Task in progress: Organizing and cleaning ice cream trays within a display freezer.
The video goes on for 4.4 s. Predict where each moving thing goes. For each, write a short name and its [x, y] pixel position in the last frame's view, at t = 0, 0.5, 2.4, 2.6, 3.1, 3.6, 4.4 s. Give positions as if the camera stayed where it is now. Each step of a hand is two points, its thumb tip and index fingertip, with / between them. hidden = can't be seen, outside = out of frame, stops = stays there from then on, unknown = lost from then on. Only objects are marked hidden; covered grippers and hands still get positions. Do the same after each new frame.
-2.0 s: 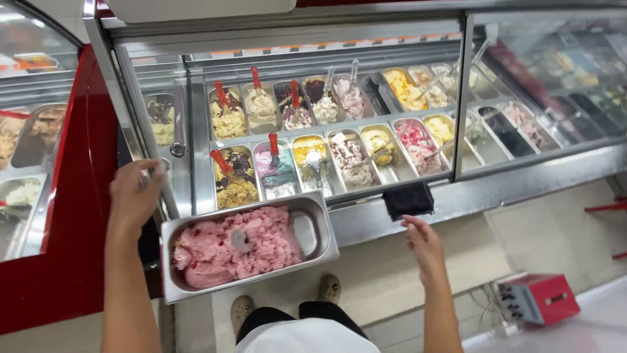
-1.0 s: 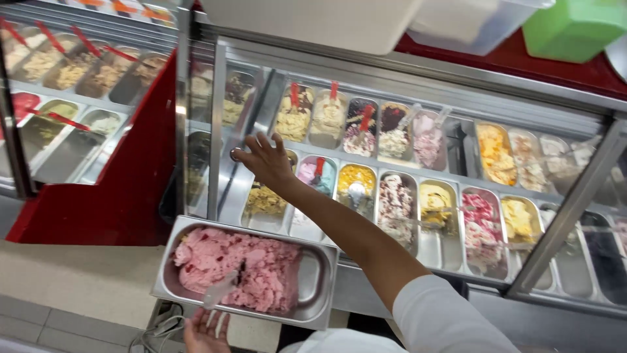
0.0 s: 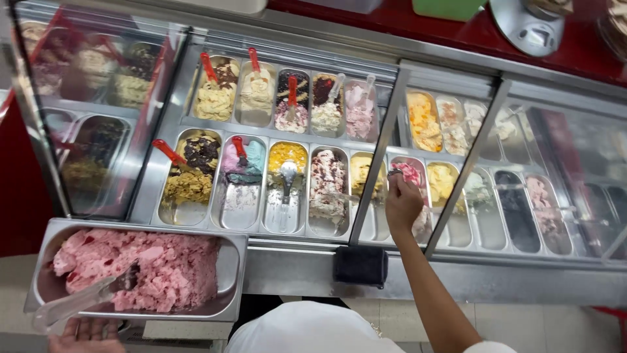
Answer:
steel tray of pink strawberry ice cream: [140, 271] [146, 268] [382, 318] [489, 341] [536, 306] [554, 293] [573, 298]
clear plastic spatula: [86, 297] [94, 290] outside outside [577, 327] [590, 311] [618, 318]
sliding glass freezer door with knob on its left side: [514, 172] [377, 146] [453, 177] stops
sliding glass freezer door with knob on its right side: [563, 181] [563, 181] [563, 181] [563, 181] [563, 181] [563, 181] [517, 160]
left hand: [50, 337]/[73, 310] [66, 320]/[86, 306] [247, 273]/[281, 281] [379, 283]/[393, 303] [452, 261]/[452, 289] [457, 279]/[464, 302] [409, 257]/[357, 244]
right hand: [392, 179]/[394, 178] [266, 159]/[272, 164] [503, 306]/[480, 315] outside outside outside outside

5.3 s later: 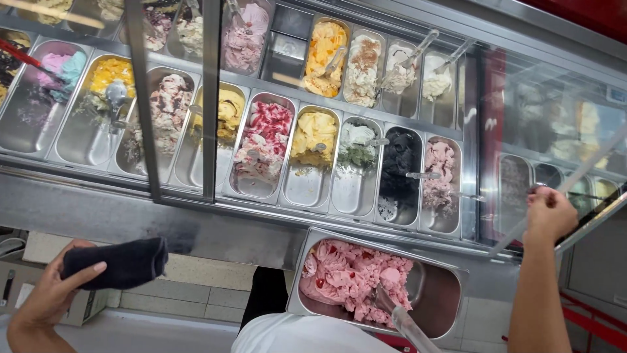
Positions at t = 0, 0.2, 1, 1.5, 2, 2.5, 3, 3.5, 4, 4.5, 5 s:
steel tray of pink strawberry ice cream: [377, 289] [377, 289] [377, 289] [375, 282] [370, 273] [380, 169] [326, 93] [313, 98] [305, 80] [294, 51] [293, 54]
clear plastic spatula: [404, 320] [404, 320] [404, 320] [405, 315] [401, 294] [402, 200] [331, 77] [299, 62] [293, 43] hidden hidden
sliding glass freezer door with knob on its right side: [348, 127] [290, 113] [61, 68] [88, 92] stops
folded dark cloth: [116, 264] [152, 256] [173, 220] stops
left hand: [100, 269]/[97, 255] [142, 257]/[139, 245] [145, 221]/[123, 204] [262, 290]/[294, 297] [288, 297]/[302, 282] [280, 147]/[287, 136] [255, 79]/[253, 80] [252, 49]/[254, 57] [287, 77]/[295, 89] [257, 28]/[262, 42] outside/[241, 4]
right hand: [543, 190]/[537, 191] [481, 179]/[483, 174] [201, 131]/[190, 118] [403, 234]/[401, 235] [454, 273]/[457, 274] [448, 198]/[451, 186] [367, 84]/[384, 81] [341, 84]/[353, 90] [332, 83]/[333, 84] [311, 63]/[315, 61] [304, 56]/[306, 58]

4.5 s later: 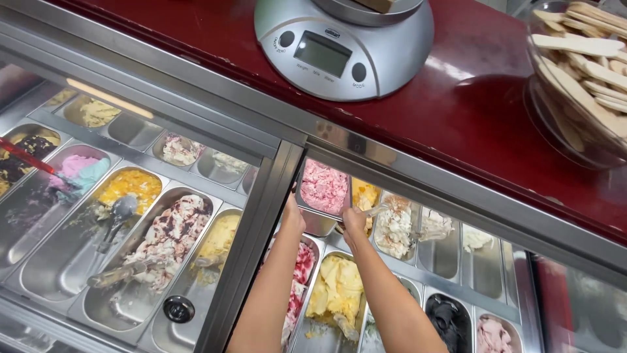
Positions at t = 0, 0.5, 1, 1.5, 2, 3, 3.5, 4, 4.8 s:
steel tray of pink strawberry ice cream: [322, 191] [320, 193] [314, 200] [321, 178] stops
sliding glass freezer door with knob on its right side: [98, 216] [98, 216] [98, 216] [98, 216] [98, 216] [277, 251] [457, 294] outside outside
left hand: [289, 177]/[291, 186] [275, 148]/[277, 152] [282, 175]/[280, 175] outside outside outside outside outside outside
right hand: [340, 211]/[344, 210] [333, 199]/[334, 200] [347, 199]/[351, 215] outside outside outside outside unknown

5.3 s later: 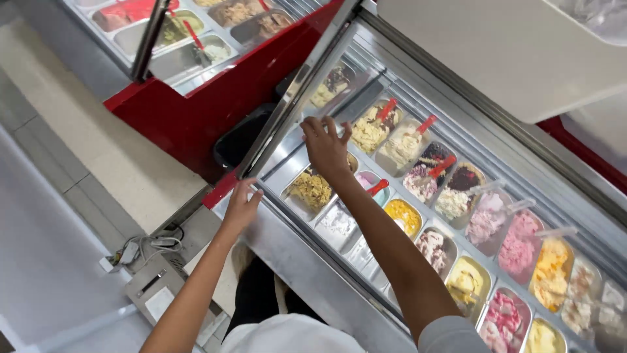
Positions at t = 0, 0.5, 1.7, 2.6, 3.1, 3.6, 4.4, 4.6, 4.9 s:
sliding glass freezer door with knob on its left side: [441, 211] [441, 211] [485, 229] [547, 302] stops
steel tray of chocolate-topped caramel ice cream: [315, 186] [315, 186] [315, 186] [315, 186] [315, 186] [324, 183] [347, 215] [358, 256] [306, 235]
red-handled spatula: [327, 164] [327, 164] [327, 164] [327, 164] [327, 164] [327, 164] [344, 144] [331, 187] [325, 190]
left hand: [262, 193]/[259, 181] [288, 153]/[291, 132] [350, 200]/[333, 172] [312, 179]/[314, 179] [286, 167]/[295, 164] [284, 162]/[292, 160] [292, 165]/[302, 172] [290, 181]/[310, 210] [214, 193]/[232, 203]
right hand: [306, 136]/[305, 125] [329, 156]/[332, 157] [371, 182]/[366, 174] [319, 226]/[328, 223] [314, 225]/[327, 225] [317, 223]/[325, 223] [377, 246]/[378, 232] [412, 286]/[399, 268] [379, 273]/[377, 255]

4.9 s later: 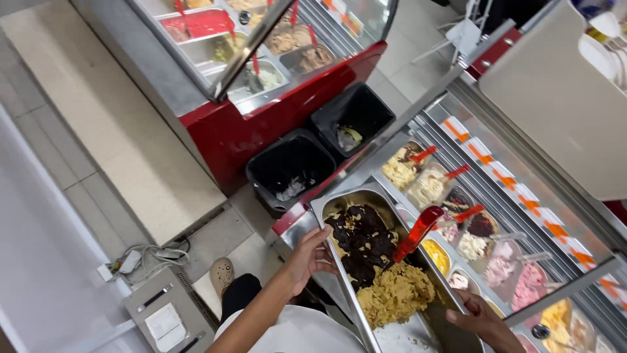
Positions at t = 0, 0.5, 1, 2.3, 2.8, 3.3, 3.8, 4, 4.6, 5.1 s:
steel tray of chocolate-topped caramel ice cream: [392, 275] [190, 167] [135, 56] outside outside outside outside outside outside outside
red-handled spatula: [415, 235] [215, 124] [143, 46] outside outside outside outside outside outside outside
left hand: [328, 229]/[335, 239] [114, 132]/[126, 144] [73, 15]/[99, 41] outside outside outside outside outside outside outside
right hand: [449, 316]/[440, 297] [256, 184]/[256, 180] [184, 82]/[188, 81] outside outside outside outside outside outside outside

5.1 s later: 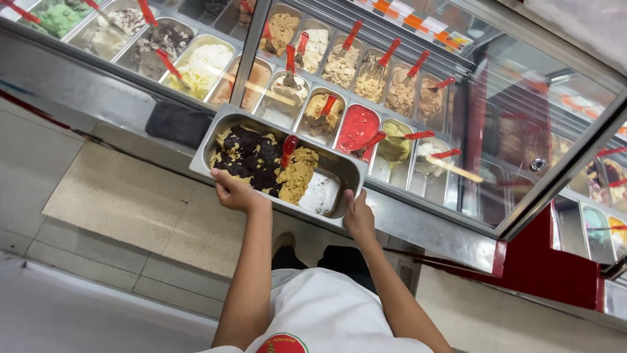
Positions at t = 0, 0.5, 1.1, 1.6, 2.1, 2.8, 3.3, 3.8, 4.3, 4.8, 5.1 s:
steel tray of chocolate-topped caramel ice cream: [279, 165] [263, 163] hidden hidden hidden hidden hidden hidden hidden hidden hidden
red-handled spatula: [287, 155] [231, 143] hidden hidden hidden hidden hidden hidden hidden hidden hidden
steel tray of pink and blue ice cream: hidden [603, 244] [603, 244] [603, 244] [603, 244] [614, 245] outside outside outside outside outside
left hand: [214, 163]/[229, 167] [238, 218]/[253, 210] outside outside [626, 257]/[614, 254] [608, 252]/[606, 250] outside outside outside outside outside
right hand: [346, 188]/[351, 196] [390, 203]/[384, 200] outside outside outside outside outside outside outside outside outside

